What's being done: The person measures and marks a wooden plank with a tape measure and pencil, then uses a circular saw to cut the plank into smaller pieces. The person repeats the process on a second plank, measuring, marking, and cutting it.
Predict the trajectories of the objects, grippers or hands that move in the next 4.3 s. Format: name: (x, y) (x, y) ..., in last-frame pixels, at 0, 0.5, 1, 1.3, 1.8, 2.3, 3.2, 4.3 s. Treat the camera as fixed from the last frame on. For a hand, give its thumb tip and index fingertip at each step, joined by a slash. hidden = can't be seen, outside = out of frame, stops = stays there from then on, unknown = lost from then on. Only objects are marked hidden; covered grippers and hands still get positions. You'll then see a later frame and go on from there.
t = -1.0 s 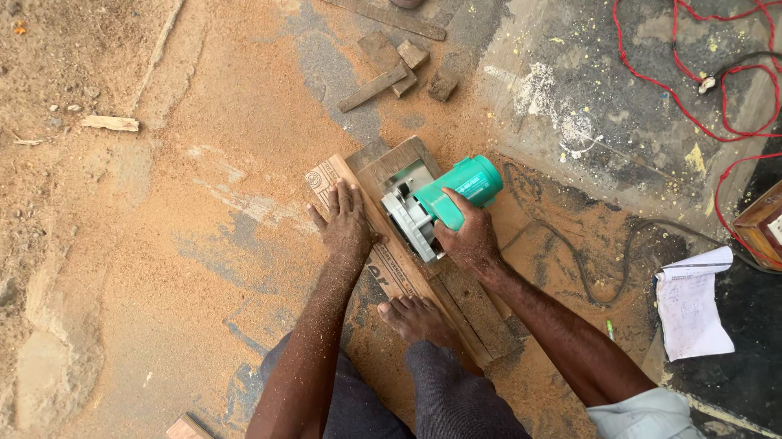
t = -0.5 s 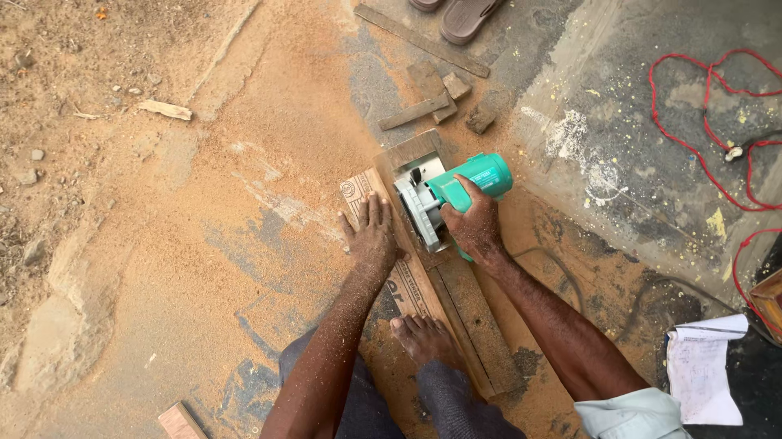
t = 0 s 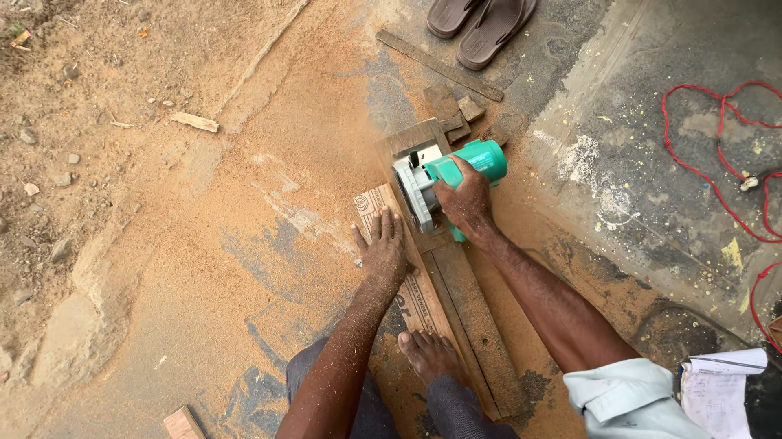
green circular saw: (442, 178) (474, 157) (602, 251) (632, 265) (641, 280) (641, 280) hidden hidden
dark weathered wooden plank: (467, 307) (467, 307) (467, 307) (467, 307) (458, 376) (477, 382) outside outside
printed plywood strip: (414, 298) (414, 298) (414, 298) (414, 298) (424, 306) (397, 314) (344, 329) (344, 329)
left hand: (416, 276)/(396, 209) (420, 274)/(397, 210) (417, 276)/(395, 212) (417, 270)/(393, 212) (442, 273)/(407, 234) (411, 282)/(373, 240) outside outside/(327, 429)
right hand: (435, 180)/(447, 155) (510, 145)/(522, 122) (670, 251)/(647, 248) (676, 263)/(652, 248) (491, 338)/(513, 320) (504, 324)/(509, 307) outside/(362, 414) outside/(402, 398)

